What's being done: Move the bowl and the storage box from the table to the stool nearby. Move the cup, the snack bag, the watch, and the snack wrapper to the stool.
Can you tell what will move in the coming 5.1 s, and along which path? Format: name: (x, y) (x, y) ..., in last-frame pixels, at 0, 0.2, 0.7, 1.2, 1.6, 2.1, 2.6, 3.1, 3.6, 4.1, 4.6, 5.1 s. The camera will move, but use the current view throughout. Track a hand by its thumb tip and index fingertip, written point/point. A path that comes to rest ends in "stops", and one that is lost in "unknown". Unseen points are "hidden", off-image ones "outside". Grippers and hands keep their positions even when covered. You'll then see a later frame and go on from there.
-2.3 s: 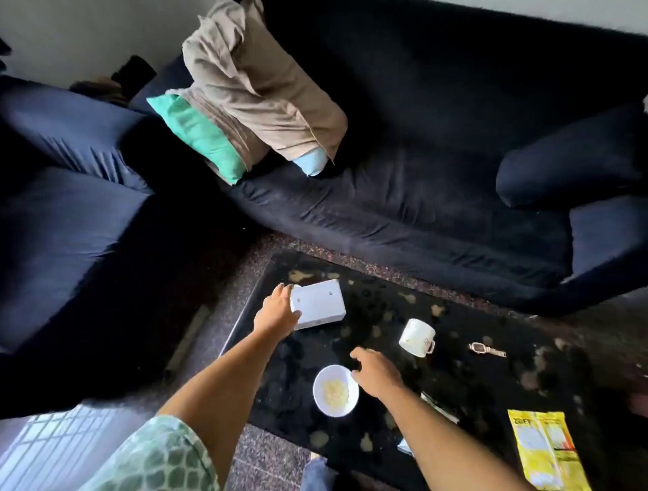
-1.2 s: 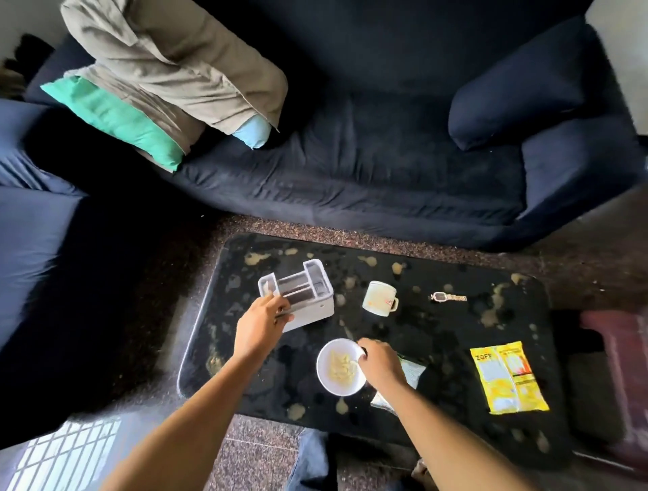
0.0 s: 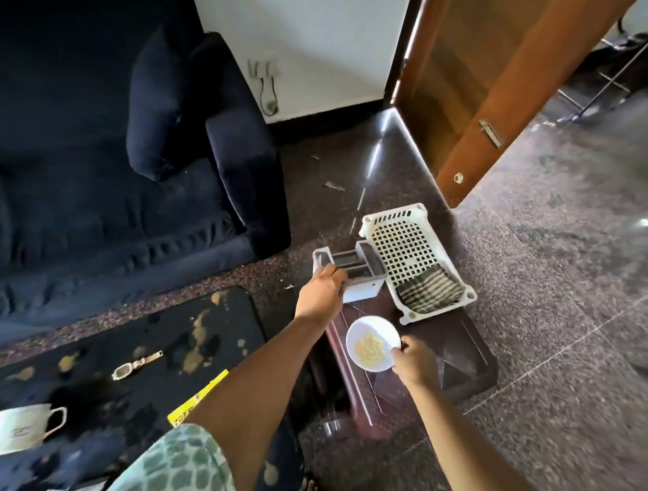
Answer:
white bowl with food scraps: (373, 343) (377, 339) (374, 326) (373, 318) stops
white mug: (24, 427) (24, 427) (24, 427) (24, 427) (24, 427) (24, 427) (26, 423) (6, 443) (88, 458) (355, 398) (393, 378) (395, 380)
small green and white snack bag: outside outside outside outside outside outside outside outside (199, 471) (424, 396) (443, 331) (431, 336)
left hand: (339, 284)/(342, 281) (348, 293)/(349, 284) (331, 268)/(323, 252) (313, 295)/(301, 282) (165, 458)/(163, 441) (14, 469)/outside (37, 427)/outside (20, 452)/outside (104, 486)/(83, 446) (376, 428)/(347, 387) (410, 404)/(388, 367) (410, 404)/(390, 366)
right hand: (395, 352)/(396, 356) (397, 349)/(396, 350) (390, 345)/(387, 342) (382, 346)/(387, 342) (254, 418)/(254, 409) outside outside/(71, 483) outside (180, 484)/(219, 425) (431, 411)/(447, 396) (462, 358)/(460, 336) (416, 355)/(436, 329)

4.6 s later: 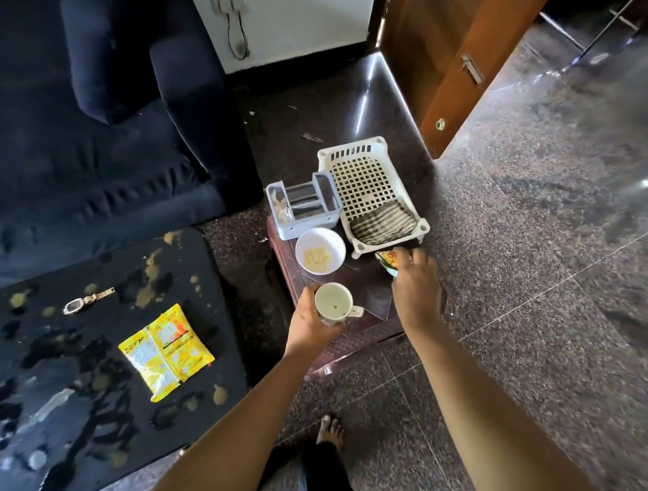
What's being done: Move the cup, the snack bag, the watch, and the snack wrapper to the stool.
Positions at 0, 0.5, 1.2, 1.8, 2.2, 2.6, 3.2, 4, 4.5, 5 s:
gold wristwatch: (82, 302) (82, 302) (82, 302) (82, 302) (91, 299) (84, 307) (167, 301) (329, 283) (354, 293) (373, 306)
yellow ZOFF snack packet: (166, 351) (166, 351) (166, 351) (166, 351) (156, 353) (152, 350) (261, 288) (392, 267) (393, 272) (389, 263)
left hand: (347, 325)/(327, 292) (349, 326)/(331, 292) (338, 327)/(326, 284) (96, 337)/(89, 307) (70, 320)/(72, 293) (77, 318)/(71, 307) (180, 297)/(178, 290) (347, 289)/(351, 272) (370, 310)/(372, 281) (388, 325)/(390, 302)
right hand: (403, 283)/(402, 261) (360, 283)/(383, 258) (366, 280)/(382, 249) (173, 354)/(186, 330) (163, 351)/(185, 324) (150, 349)/(168, 336) (268, 295)/(276, 266) (398, 284)/(384, 269) (407, 302)/(392, 270) (404, 294)/(392, 268)

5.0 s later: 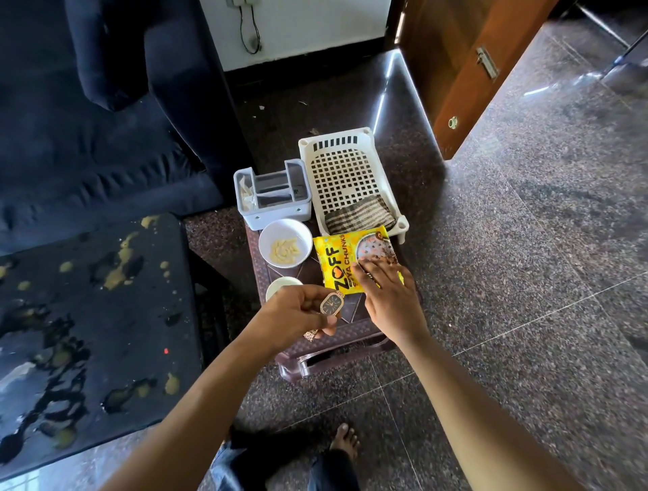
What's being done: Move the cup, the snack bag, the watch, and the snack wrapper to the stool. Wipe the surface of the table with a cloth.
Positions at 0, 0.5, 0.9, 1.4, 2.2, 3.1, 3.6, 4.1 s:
gold wristwatch: (330, 305) (362, 323) (366, 314) (363, 311) (357, 314) stops
checked cloth: (359, 216) (359, 216) (359, 216) (359, 216) (349, 220) (352, 199) (259, 211) (115, 309)
left hand: (333, 326)/(340, 301) (364, 342)/(370, 324) (347, 325)/(354, 307) (345, 337)/(350, 325) (359, 242)/(341, 232) (333, 215)/(326, 209) (228, 204)/(254, 205) (76, 293)/(93, 296)
right hand: (371, 296)/(358, 266) (360, 321)/(357, 319) (380, 314)/(382, 307) (374, 310)/(386, 301) (372, 214)/(357, 200) (345, 198)/(360, 188) (235, 207)/(249, 193) (73, 301)/(109, 281)

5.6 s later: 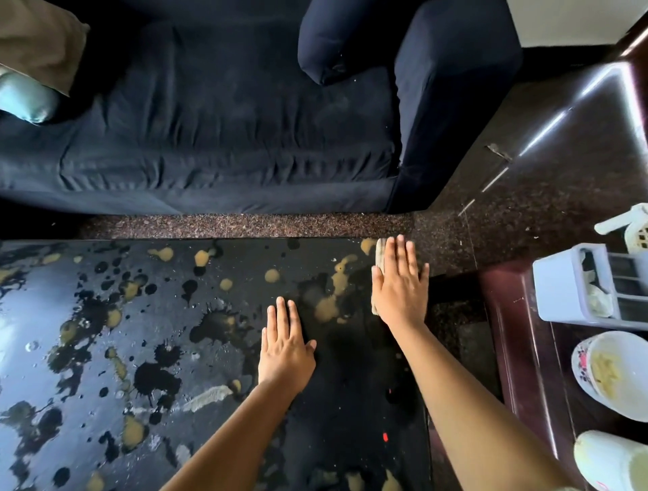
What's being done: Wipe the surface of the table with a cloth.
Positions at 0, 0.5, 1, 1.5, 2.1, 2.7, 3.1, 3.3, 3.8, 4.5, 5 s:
checked cloth: (387, 273) (377, 255) (365, 254) (355, 268) (372, 274) (382, 260) (374, 277) (368, 273) (362, 330) (398, 327) (360, 380)
left hand: (310, 335)/(285, 299) (311, 335)/(287, 300) (311, 336)/(287, 301) (311, 334)/(288, 300) (311, 336)/(288, 300) (311, 335)/(287, 300) (311, 334)/(288, 300) (311, 335)/(288, 301) (310, 335)/(287, 301) (310, 336)/(288, 302) (316, 387)/(305, 342)
right hand: (378, 268)/(394, 243) (363, 248)/(378, 224) (353, 251)/(359, 224) (345, 280)/(344, 249) (366, 281)/(357, 251) (375, 253)/(381, 229) (366, 283)/(360, 253) (356, 276)/(359, 248) (347, 346)/(353, 310) (374, 332)/(390, 302) (348, 402)/(346, 361)

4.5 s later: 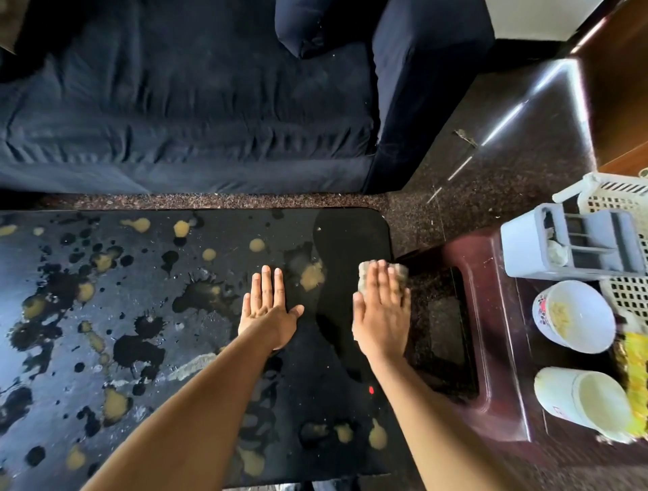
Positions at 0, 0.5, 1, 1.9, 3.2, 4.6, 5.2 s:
checked cloth: (381, 290) (347, 339) (367, 358) (374, 365) (362, 411) (378, 371) (347, 358)
left hand: (297, 302)/(273, 270) (304, 348)/(293, 306) (302, 358)/(294, 312) (300, 359)/(293, 313) (309, 362)/(293, 326) (302, 365)/(294, 326) (287, 334)/(275, 295)
right hand: (359, 295)/(373, 267) (335, 360)/(333, 322) (357, 376)/(353, 339) (355, 376)/(363, 339) (338, 427)/(352, 387) (356, 380)/(368, 343) (333, 374)/(338, 335)

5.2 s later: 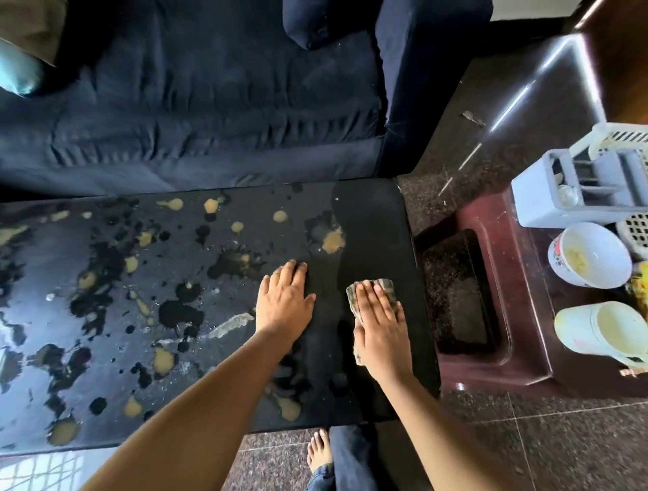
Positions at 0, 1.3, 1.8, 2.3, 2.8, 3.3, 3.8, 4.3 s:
checked cloth: (371, 309) (324, 218) (339, 199) (329, 191) (332, 195) (320, 238) (318, 267) (335, 276)
left hand: (314, 288)/(300, 254) (328, 275)/(272, 229) (328, 273)/(271, 228) (328, 272)/(272, 227) (328, 271)/(272, 226) (311, 283)/(272, 223) (301, 295)/(273, 224) (292, 281)/(275, 223)
right hand: (359, 323)/(360, 290) (323, 232)/(308, 207) (331, 208)/(329, 182) (318, 195)/(320, 169) (315, 203)/(320, 176) (306, 253)/(306, 223) (319, 287)/(302, 259) (333, 293)/(322, 262)

